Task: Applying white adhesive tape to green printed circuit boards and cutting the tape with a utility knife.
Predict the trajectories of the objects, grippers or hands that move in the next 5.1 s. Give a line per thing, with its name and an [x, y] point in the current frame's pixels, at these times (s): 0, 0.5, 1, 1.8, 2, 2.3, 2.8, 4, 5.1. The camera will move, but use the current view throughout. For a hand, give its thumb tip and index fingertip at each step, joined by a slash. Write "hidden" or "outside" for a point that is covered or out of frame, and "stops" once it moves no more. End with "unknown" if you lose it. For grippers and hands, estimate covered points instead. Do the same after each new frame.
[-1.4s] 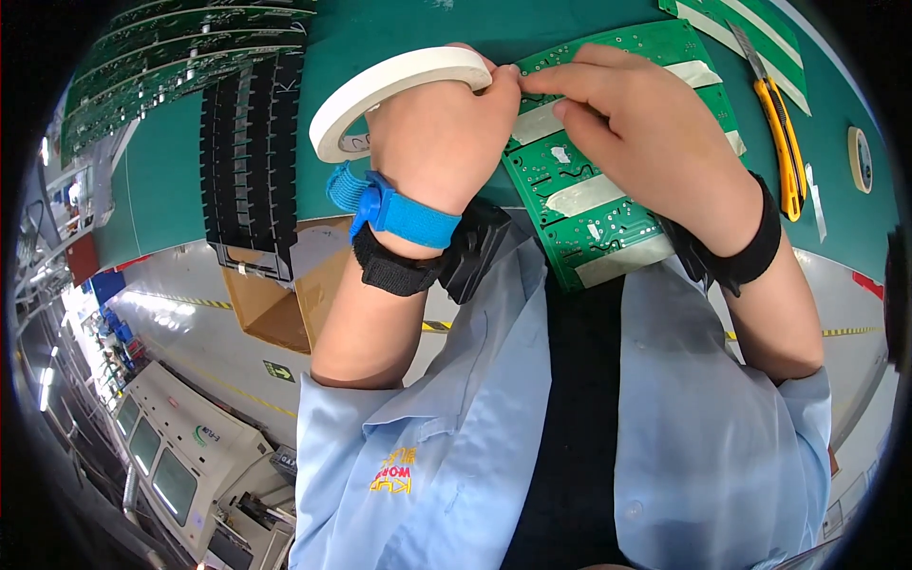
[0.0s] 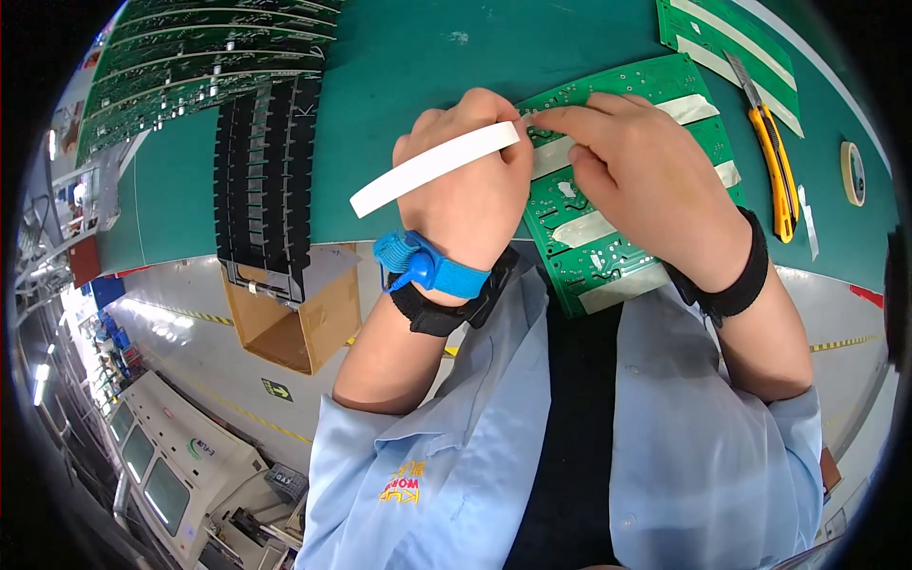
white masking tape roll: [433, 168] [434, 163] [443, 166] [439, 155] [434, 155] [434, 156] [431, 157] [426, 153] [418, 141]
yellow utility knife: [771, 151] [771, 151] [771, 151] [771, 151] [771, 151] [771, 151] [771, 151] [763, 137] [594, 205]
left hand: [514, 126]/[505, 126] [518, 121]/[506, 115] [517, 122]/[508, 121] [517, 121]/[506, 116] [515, 123]/[503, 115] [513, 125]/[499, 117] [512, 128]/[499, 127] [507, 128]/[493, 127] [505, 119]/[489, 117]
right hand: [590, 145]/[547, 115] [595, 157]/[546, 120] [599, 155]/[548, 116] [607, 160]/[552, 113] [605, 164]/[546, 117] [602, 168]/[544, 119] [604, 166]/[545, 120] [764, 151]/[778, 139] [601, 229]/[593, 149]

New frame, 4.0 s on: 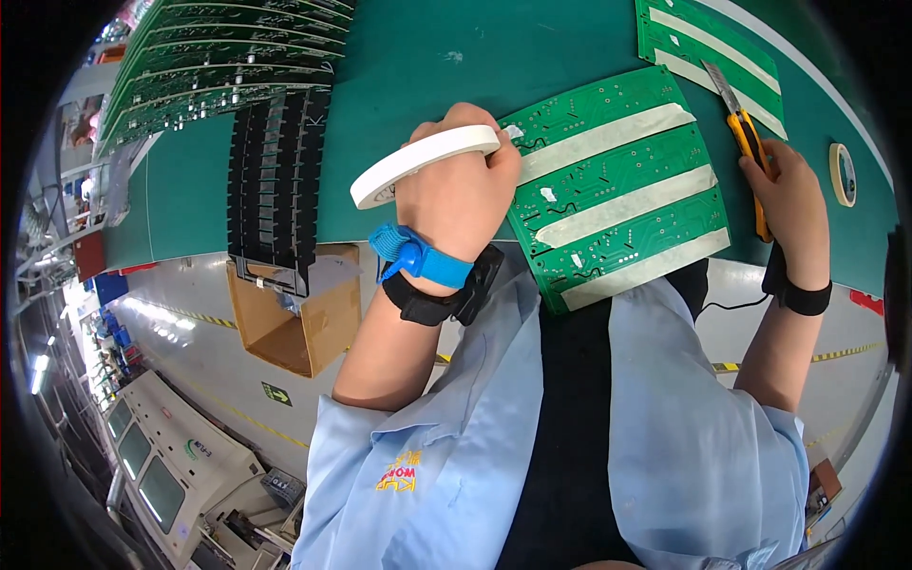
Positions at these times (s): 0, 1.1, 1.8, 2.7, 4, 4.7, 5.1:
white masking tape roll: [423, 162] [416, 151] [413, 157] [422, 176] [371, 193] [427, 264] [473, 322]
yellow utility knife: [747, 142] [574, 209] [549, 214] [530, 195] [736, 154] [778, 179] [778, 179]
left hand: [497, 140]/[484, 139] [496, 131]/[481, 130] [491, 133]/[477, 135] [496, 143]/[492, 141] [467, 142]/[454, 130] [557, 211]/[536, 160] [609, 270]/[632, 233]
right hand: [748, 156]/[763, 144] [582, 231]/[574, 157] [558, 245]/[560, 162] [566, 247]/[557, 168] [737, 152]/[740, 115] [779, 178]/[781, 156] [644, 292]/[645, 237]

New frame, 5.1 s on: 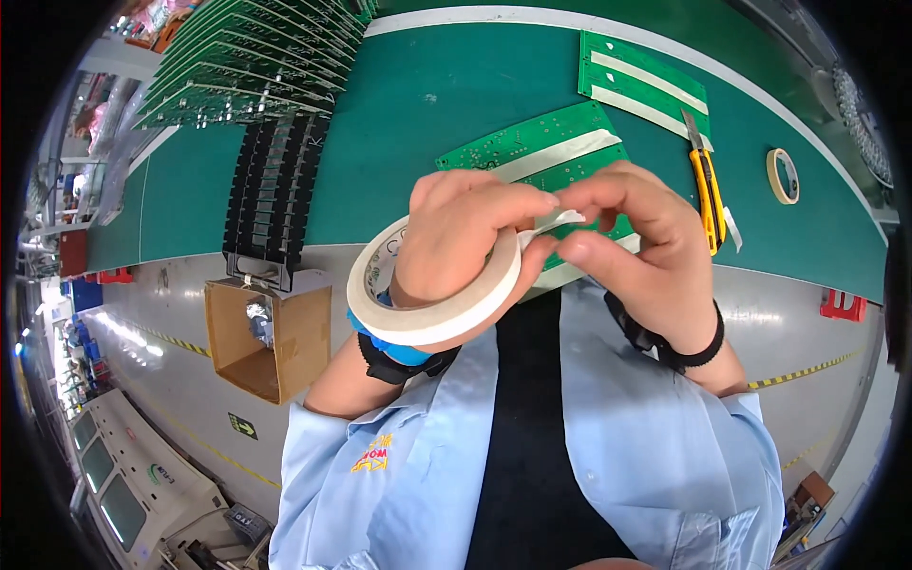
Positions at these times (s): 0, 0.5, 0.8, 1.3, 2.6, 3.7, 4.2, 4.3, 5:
white masking tape roll: [433, 281] [455, 324] [447, 336] [464, 343] [463, 253] [406, 231] [433, 224] stops
green circuit board with three tape strips: [549, 178] [549, 178] [549, 178] [549, 178] [549, 178] outside outside outside hidden
left hand: [541, 244]/[548, 202] [570, 271]/[568, 259] [570, 297]/[564, 285] [585, 299]/[581, 286] [558, 220]/[553, 195] [456, 173]/[452, 166] [484, 177]/[483, 172] stops
right hand: [564, 247]/[562, 209] [613, 263]/[604, 246] [649, 270]/[633, 242] [606, 307]/[619, 304] [582, 238]/[587, 200] outside outside outside outside

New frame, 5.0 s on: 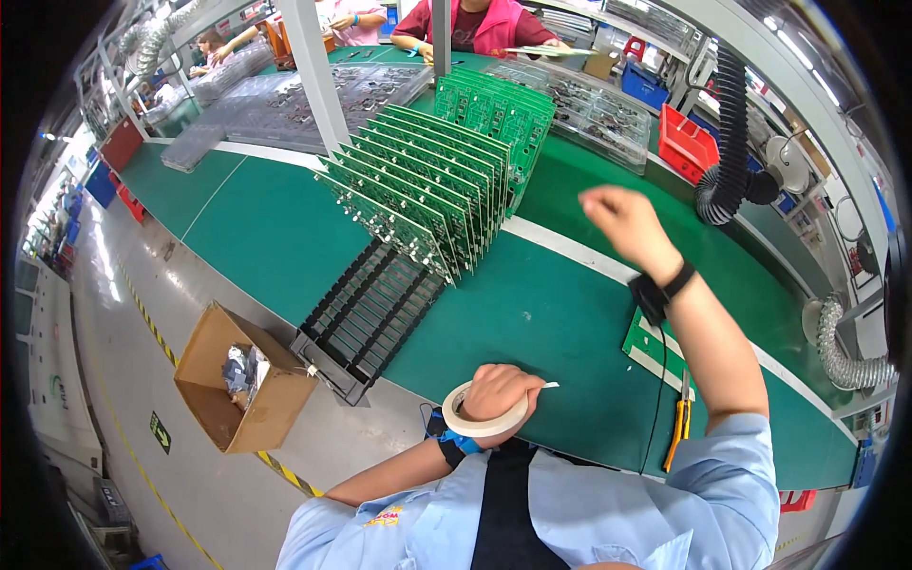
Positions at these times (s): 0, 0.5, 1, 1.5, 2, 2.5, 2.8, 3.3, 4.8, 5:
white masking tape roll: [484, 409] [497, 416] [531, 435] [540, 441] [536, 436] [539, 435] [534, 438] [537, 449] [517, 421] [514, 418]
left hand: [534, 388]/[539, 386] [550, 408]/[561, 399] [582, 440]/[600, 420] [587, 445]/[590, 440] [586, 433]/[585, 435] [587, 441]/[589, 437] [583, 442]/[589, 438] [590, 450]/[596, 448] [563, 413]/[560, 413] [560, 411]/[556, 411]
right hand: [587, 211]/[583, 202] [586, 437]/[598, 401] [595, 442]/[601, 433] [608, 447]/[615, 452] [614, 438]/[618, 436] [602, 449]/[609, 430] [596, 451]/[601, 444] [596, 451]/[605, 454] [686, 451]/[689, 447] [688, 452]/[689, 454]

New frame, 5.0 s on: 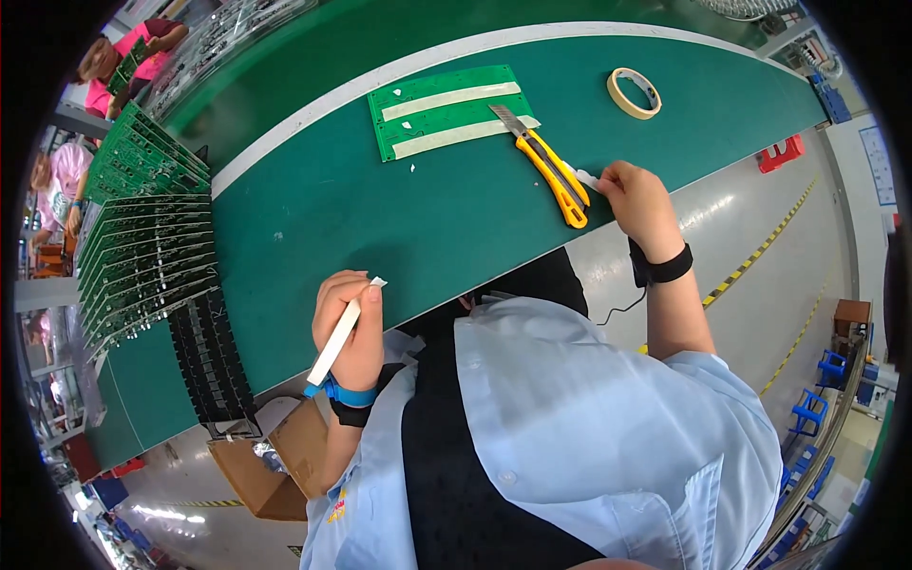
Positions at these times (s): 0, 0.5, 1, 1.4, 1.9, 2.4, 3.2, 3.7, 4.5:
white masking tape roll: [335, 341] [336, 341] [337, 340] [343, 338] [347, 335] [338, 337] [326, 323] [338, 324] [297, 380]
green circuit board with three tape strips: [127, 66] [127, 66] [127, 66] [127, 66] [127, 66] [127, 66] [282, 72] [282, 66] [381, 267]
small white tape scrap: [584, 178] [575, 176] [579, 174] [665, 167] [672, 167] [685, 177] hidden hidden [675, 179]
left hand: [375, 287]/[372, 290] [377, 287]/[372, 288] [377, 283]/[373, 285] [382, 279]/[378, 280] [389, 279]/[382, 281] [384, 284]/[376, 284] [355, 265]/[348, 266] [366, 266]/[356, 268] [309, 321]/[303, 315]
right hand: [604, 181]/[609, 182] [592, 180]/[593, 173] [597, 176]/[596, 169] [680, 165]/[679, 172] [682, 168]/[692, 175] [696, 165]/[704, 173] [306, 67]/[331, 54] [311, 35]/[318, 40] [520, 239]/[511, 247]

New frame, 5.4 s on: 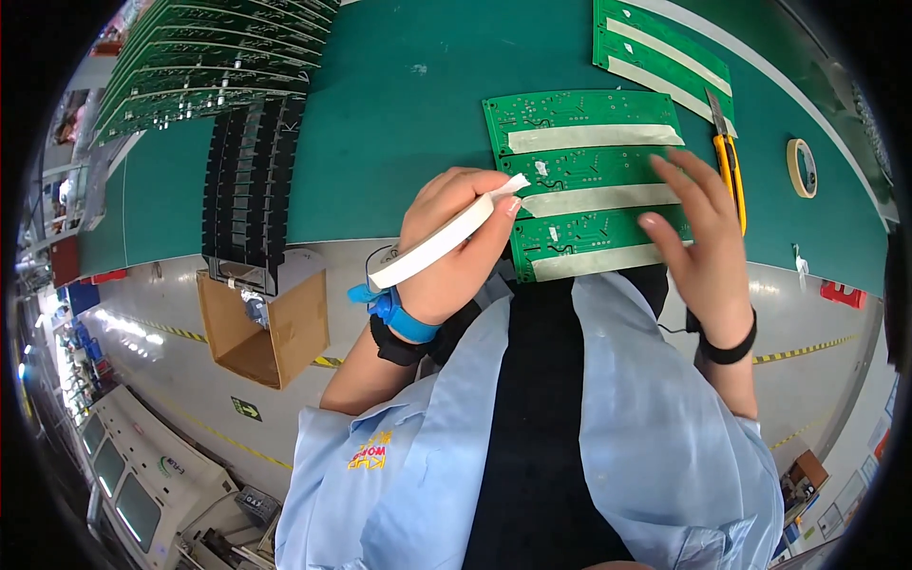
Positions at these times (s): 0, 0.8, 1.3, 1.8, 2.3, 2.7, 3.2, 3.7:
white masking tape roll: [432, 242] [455, 268] [455, 275] [435, 253] [389, 133] [410, 100] [410, 101] [413, 108]
green circuit board with three tape strips: [591, 185] [591, 185] [591, 185] [591, 185] [591, 185] [576, 184] stops
left hand: [506, 202]/[504, 185] [546, 231]/[544, 210] [553, 246]/[546, 203] [539, 210]/[535, 186] [500, 110]/[480, 117] [521, 109]/[494, 109] [521, 105]/[496, 109] [513, 108]/[491, 113]
right hand: [665, 205]/[672, 160] [564, 220]/[569, 207] [570, 218]/[583, 211] [577, 193]/[580, 190] [614, 91]/[607, 75] [571, 105]/[565, 92] [568, 120]/[562, 98] [563, 140]/[546, 118]

